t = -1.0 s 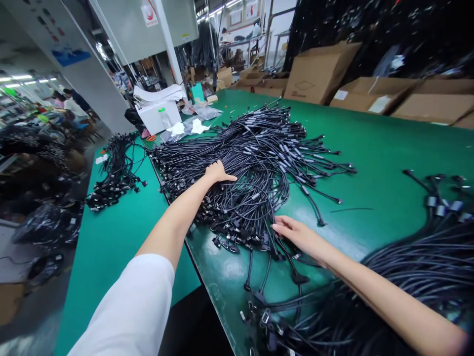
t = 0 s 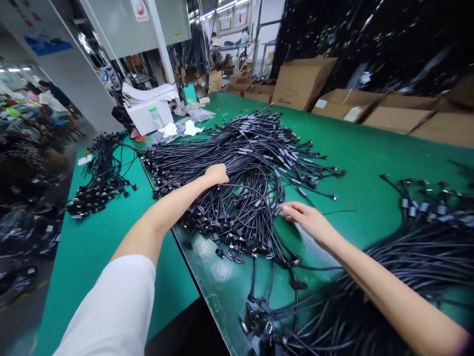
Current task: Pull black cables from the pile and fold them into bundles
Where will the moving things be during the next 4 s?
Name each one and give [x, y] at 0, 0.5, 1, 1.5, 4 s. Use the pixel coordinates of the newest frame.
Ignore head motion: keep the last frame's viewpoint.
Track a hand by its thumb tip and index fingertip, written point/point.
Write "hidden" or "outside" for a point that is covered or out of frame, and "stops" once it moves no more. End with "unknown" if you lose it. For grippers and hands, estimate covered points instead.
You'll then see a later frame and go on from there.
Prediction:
bunch of black cables: [236, 183] [261, 187] [260, 187] [268, 184] [384, 260]
left hand: [225, 179]/[223, 171] [281, 213]/[268, 194] [251, 169]/[241, 172] [283, 183]/[269, 172] [239, 177]/[221, 172]
right hand: [279, 207]/[278, 208] [279, 150]/[259, 156] [280, 154]/[258, 162] [284, 144]/[274, 152] [304, 202]/[308, 214]

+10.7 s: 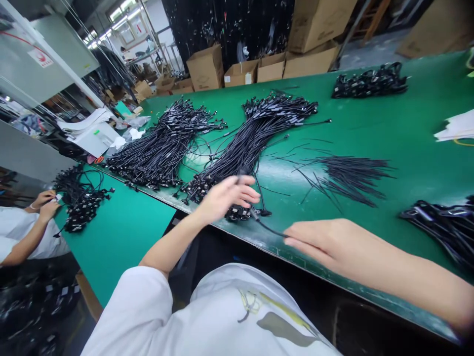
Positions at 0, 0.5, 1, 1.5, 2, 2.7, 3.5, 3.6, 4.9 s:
black cable with connectors: [259, 218] [272, 208] [276, 227] [285, 239] [270, 216] [285, 215] [265, 244] [267, 241] [291, 206]
left hand: [239, 187]/[248, 184] [260, 202]/[263, 218] [278, 249]/[278, 250] [291, 232]/[296, 248] [276, 221]/[272, 234] [286, 217]/[286, 226] [293, 236]/[299, 236] [293, 236]/[300, 238] unknown
right hand: [292, 229]/[296, 238] [288, 189]/[283, 207] [266, 208]/[273, 211] [288, 199]/[289, 201] [339, 199]/[331, 202] [294, 224]/[292, 228] [280, 250]/[279, 243] [281, 246]/[286, 243] [289, 210]/[291, 213]

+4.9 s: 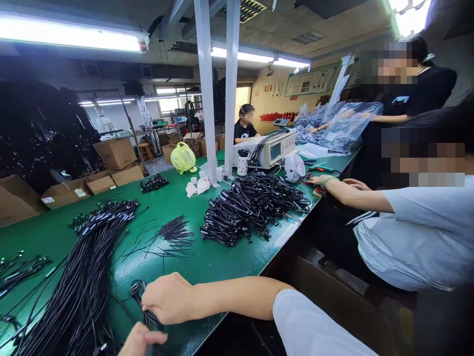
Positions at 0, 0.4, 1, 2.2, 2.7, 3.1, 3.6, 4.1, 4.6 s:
black cable with connectors: [144, 307] outside outside hidden hidden hidden hidden hidden hidden
right hand: [144, 313]/[149, 312] outside [137, 346]/[148, 346] unknown

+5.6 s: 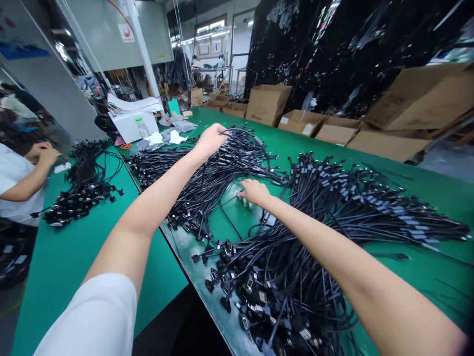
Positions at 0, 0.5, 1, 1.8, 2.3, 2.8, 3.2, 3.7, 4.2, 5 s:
black cable with connectors: [237, 132] [220, 124] [204, 118] hidden hidden hidden outside hidden hidden hidden
left hand: [230, 140]/[231, 141] [224, 186]/[216, 177] [191, 121]/[193, 125] unknown
right hand: [237, 194]/[239, 188] [249, 190]/[244, 191] [263, 205]/[257, 202] unknown

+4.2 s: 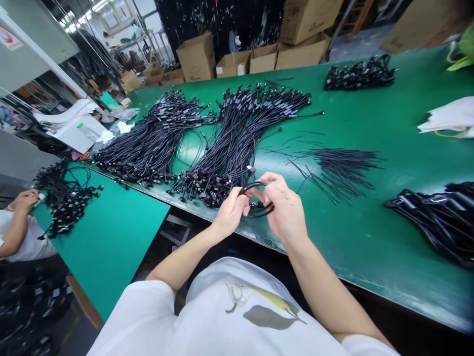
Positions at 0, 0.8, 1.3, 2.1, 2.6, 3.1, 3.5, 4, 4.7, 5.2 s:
black cable with connectors: [256, 199] [268, 211] [273, 225] [273, 246] [244, 269] [223, 286] [243, 263] [259, 244] [284, 237] hidden
black twist tie: hidden hidden hidden hidden hidden hidden hidden [291, 183] [273, 240] hidden
left hand: [248, 196]/[253, 201] [270, 222]/[274, 221] [276, 217]/[282, 236] [271, 253]/[267, 258] unknown
right hand: [267, 184]/[268, 199] [290, 200]/[284, 191] [298, 173]/[274, 187] [284, 254]/[272, 240] unknown

